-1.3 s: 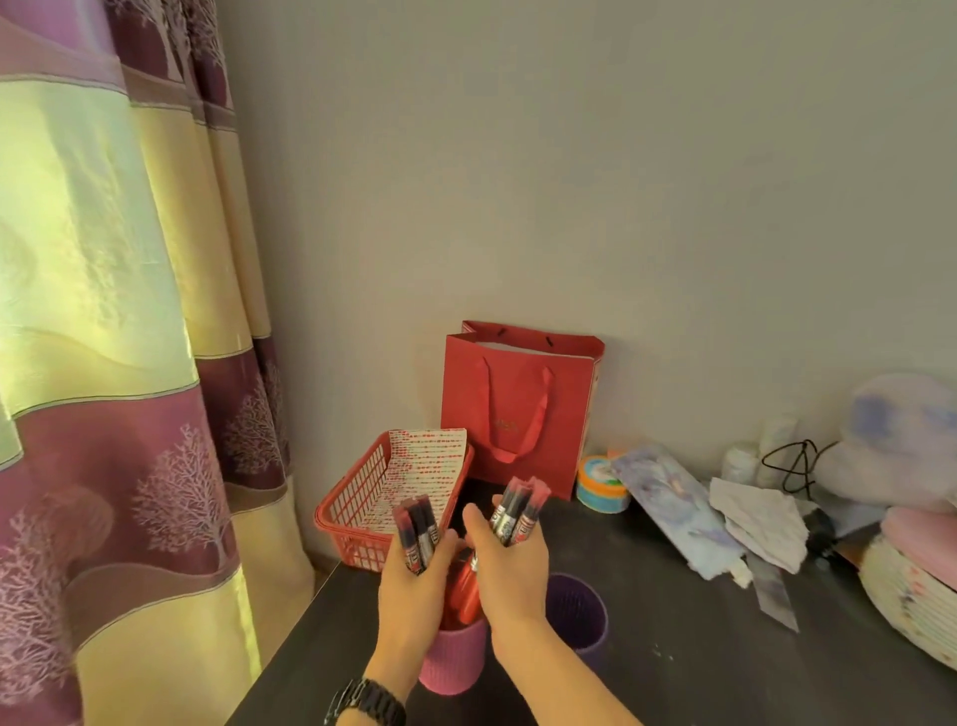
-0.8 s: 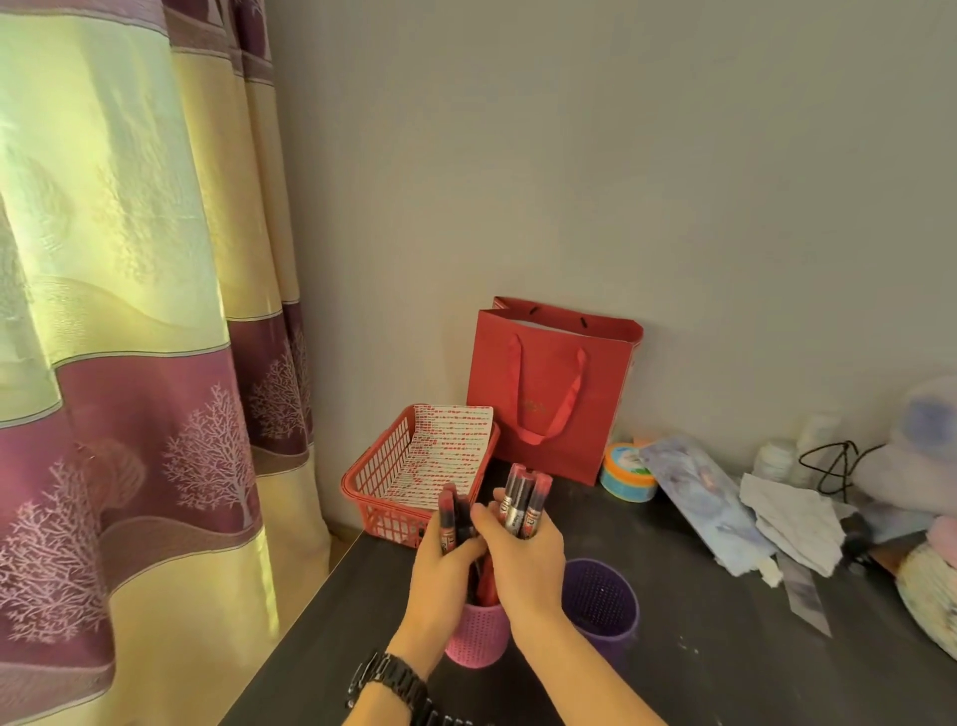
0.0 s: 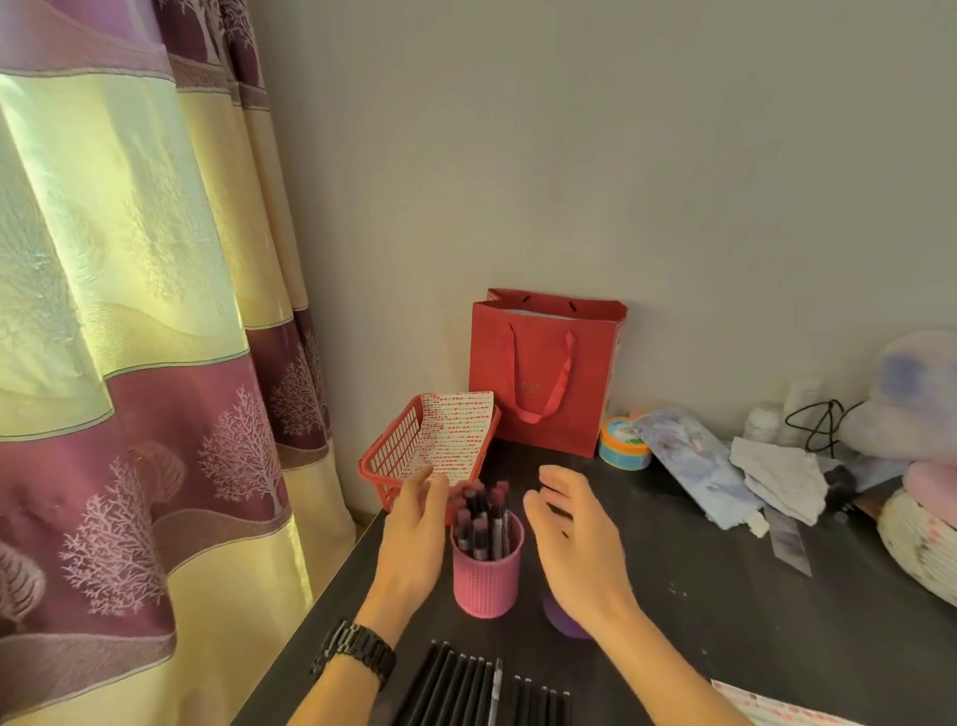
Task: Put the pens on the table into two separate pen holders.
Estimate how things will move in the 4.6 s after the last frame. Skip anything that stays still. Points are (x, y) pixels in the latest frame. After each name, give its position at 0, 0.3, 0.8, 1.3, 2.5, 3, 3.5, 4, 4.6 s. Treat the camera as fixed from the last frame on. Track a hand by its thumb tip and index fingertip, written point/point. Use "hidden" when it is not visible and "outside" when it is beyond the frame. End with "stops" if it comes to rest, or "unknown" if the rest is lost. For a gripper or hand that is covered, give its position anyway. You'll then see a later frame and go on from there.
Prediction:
bunch of black pens: (446, 690) (446, 690) outside (458, 694) (516, 623) (532, 471) (562, 485) (585, 527) (572, 542)
bunch of black pens: (531, 705) (531, 705) outside (537, 717) (709, 666) (686, 498) (639, 493) (612, 527) (601, 542)
left hand: (439, 477)/(430, 464) (434, 632)/(387, 624) (469, 724)/(401, 681) outside/(427, 687) (540, 589)/(545, 598) (542, 442)/(546, 441) (583, 473)/(592, 469) (572, 463)/(588, 465) (510, 591)/(468, 565)
right hand: (529, 501)/(536, 471) (577, 709)/(604, 709) (464, 722)/(543, 674) outside/(533, 693) (654, 598)/(637, 650) (692, 443)/(677, 463) (600, 473)/(603, 473) (628, 466)/(599, 470) (578, 639)/(597, 540)

